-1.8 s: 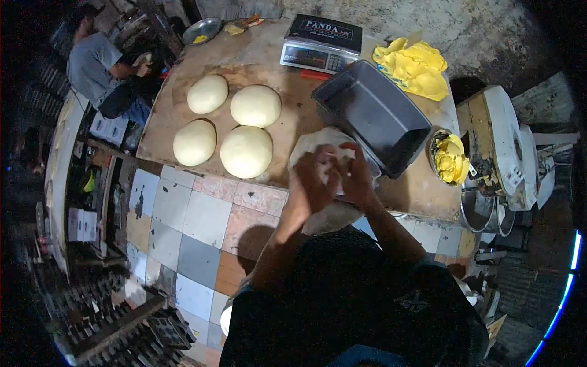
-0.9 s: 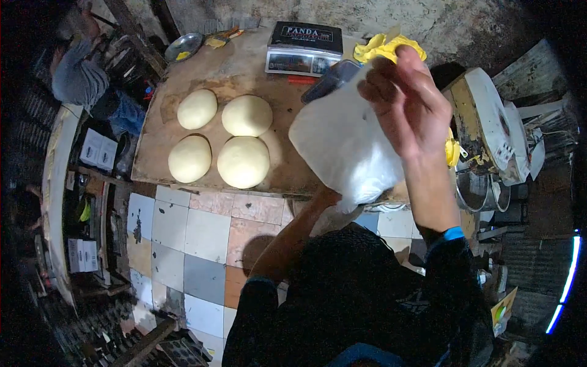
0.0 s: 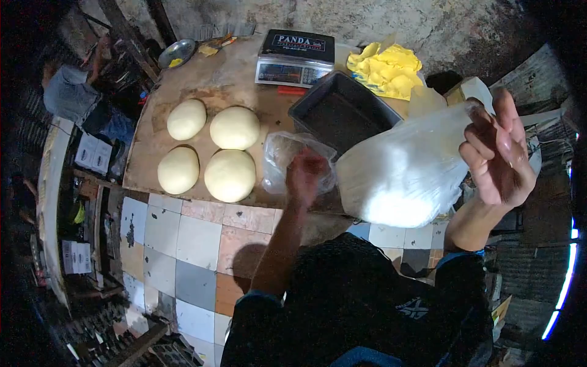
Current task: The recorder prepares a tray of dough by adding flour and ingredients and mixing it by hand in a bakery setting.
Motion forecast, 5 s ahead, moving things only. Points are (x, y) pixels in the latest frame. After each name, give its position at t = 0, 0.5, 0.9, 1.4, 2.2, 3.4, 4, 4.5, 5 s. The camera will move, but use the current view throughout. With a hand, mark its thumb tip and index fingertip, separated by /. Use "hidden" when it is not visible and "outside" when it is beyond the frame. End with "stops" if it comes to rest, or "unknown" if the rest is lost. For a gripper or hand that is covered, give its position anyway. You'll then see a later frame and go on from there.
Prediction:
translucent plastic bag for white powder: (404, 170) (371, 138) (362, 135) (361, 147) (365, 139) (370, 125) (364, 116) (370, 104) (375, 99)
empty clear plastic bag: (293, 163) (333, 154) stops
left hand: (298, 159)/(309, 150) (333, 149)/(350, 134) (344, 144)/(348, 148) (351, 140)/(339, 132) (339, 136)/(333, 136) (350, 73)/(354, 86) (337, 61)/(342, 70) (344, 46)/(348, 59) (359, 41)/(357, 50)
right hand: (502, 134)/(506, 123) (423, 75)/(416, 78) (351, 105)/(347, 103) (359, 127)/(364, 117) (379, 157)/(390, 147) (401, 131)/(394, 139) (400, 109)/(399, 120) (398, 113)/(399, 120) (407, 101)/(406, 112)

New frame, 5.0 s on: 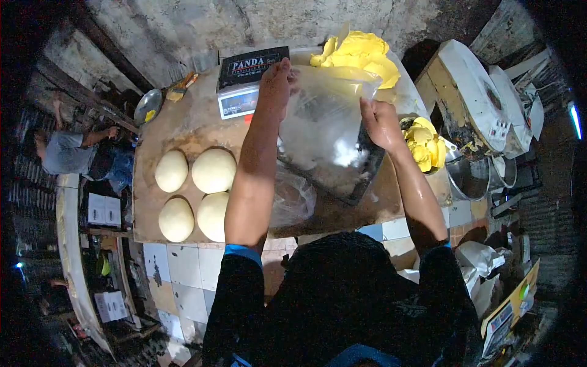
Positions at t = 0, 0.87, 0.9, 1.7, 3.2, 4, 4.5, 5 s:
translucent plastic bag for white powder: (326, 115) (340, 137) (334, 135) (327, 110) (343, 103) (342, 119) (356, 131) (338, 127)
left hand: (289, 58)/(293, 66) (329, 123)/(323, 111) (320, 128)/(315, 114) (316, 103)/(306, 100) (304, 116)/(300, 115) (308, 125)/(306, 124) (337, 144)/(342, 138) (317, 167)/(317, 163)
right hand: (363, 105)/(367, 117) (366, 126)/(361, 122) (363, 130)/(358, 125) (388, 181)/(387, 177) (360, 118)/(361, 110) (357, 133)/(361, 126) (347, 140)/(349, 127) (334, 128)/(326, 124)

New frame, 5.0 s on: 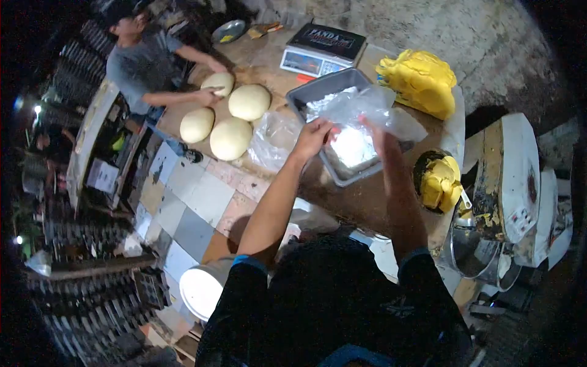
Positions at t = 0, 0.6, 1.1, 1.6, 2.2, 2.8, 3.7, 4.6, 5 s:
translucent plastic bag for white powder: (371, 112) (281, 177) (339, 206) hidden hidden hidden hidden hidden hidden
open white sack of beige powder: hidden hidden hidden hidden hidden (316, 332) (335, 335) outside outside
metal scoop: hidden hidden hidden hidden hidden (290, 242) (355, 319) (340, 319) (334, 319)
left hand: (333, 131)/(336, 129) (268, 183)/(269, 173) (301, 227)/(297, 233) (289, 233)/(286, 232) (301, 247)/(293, 243) (328, 315)/(326, 317) (356, 335)/(353, 340) outside outside
right hand: (369, 112)/(364, 108) (274, 178)/(281, 158) (333, 218)/(333, 209) (322, 236)/(323, 238) (310, 227)/(310, 214) (308, 242)/(307, 243) (353, 313)/(345, 314) (328, 339)/(330, 339) (335, 321)/(337, 319)

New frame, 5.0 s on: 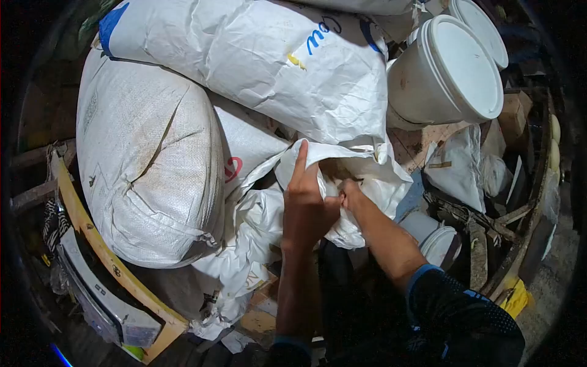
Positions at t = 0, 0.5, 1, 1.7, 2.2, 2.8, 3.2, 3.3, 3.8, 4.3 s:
open white sack of beige powder: (344, 183) (336, 180) (347, 183) (359, 203) (354, 189) (352, 183) (358, 182) (355, 183) (361, 181) (364, 184)
metal scoop: (338, 174) (335, 179) (333, 183) (335, 195) (414, 209) (552, 230) (557, 258) (552, 257) (544, 252) (537, 261)
left hand: (329, 194)/(322, 155) (331, 212)/(330, 176) (330, 204)/(335, 167) (319, 232)/(313, 189) (322, 212)/(320, 197) (328, 199)/(310, 189) (331, 216)/(334, 202) (321, 218)/(326, 205) (328, 220)/(332, 204) (331, 224)/(336, 212)
right hand: (337, 177)/(334, 180) (335, 172)/(332, 172) (336, 158)/(334, 155) (363, 212)/(367, 216) (438, 238)/(432, 243) (544, 257)/(534, 265) (551, 275)/(544, 277) (546, 274)/(539, 276) (540, 269)/(532, 272) (534, 277)/(527, 282)

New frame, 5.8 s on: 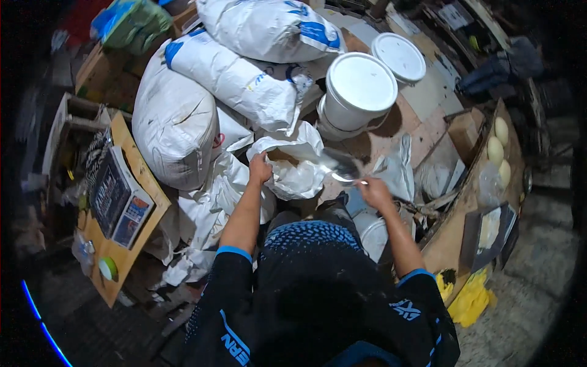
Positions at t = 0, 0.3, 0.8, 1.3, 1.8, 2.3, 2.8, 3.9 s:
open white sack of beige powder: (291, 163) (274, 153) (265, 129) (268, 130) (279, 127) (294, 145) (299, 173) (351, 166)
metal scoop: (339, 166) (292, 169) (290, 170) (289, 170) (287, 170) (289, 167) (326, 167) (502, 241)
left hand: (268, 165)/(266, 152) (264, 169)/(263, 156) (270, 156)/(268, 143) (270, 159)/(268, 146) (268, 165)/(266, 146) (260, 173)/(258, 153) (266, 173)/(258, 160) (324, 154)/(325, 152)
right hand: (358, 184)/(362, 183) (306, 180)/(312, 180) (288, 162)/(291, 159) (289, 161)/(291, 159) (297, 174)/(299, 179) (308, 178)/(310, 183) (342, 191)/(344, 195) (494, 264)/(486, 265)

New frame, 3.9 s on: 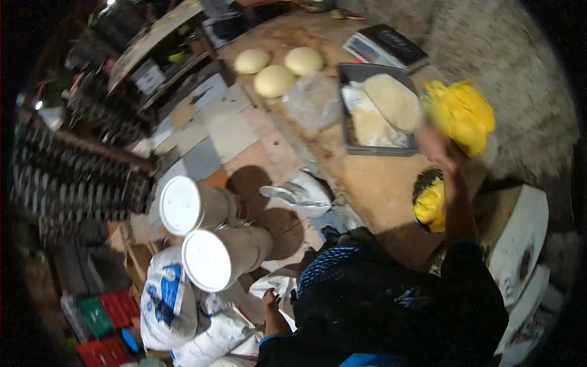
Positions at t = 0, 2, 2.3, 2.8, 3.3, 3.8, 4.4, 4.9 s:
metal scoop: (394, 102) (416, 102) (402, 92) (404, 93) (414, 102) (396, 93) (420, 101) (312, 274)
left hand: (275, 290)/(275, 287) (273, 297)/(276, 295) (262, 299)/(263, 298) (265, 311)/(268, 308) (270, 304)/(273, 301) (276, 314)/(275, 313) (289, 326)/(290, 323) (322, 347)/(324, 348)
right hand: (425, 125)/(424, 137) (437, 110)/(442, 121) (422, 102)/(426, 111) (425, 99)/(432, 111) (434, 107)/(441, 117) (418, 96)/(424, 106) (438, 126)/(436, 123) (335, 274)/(338, 271)

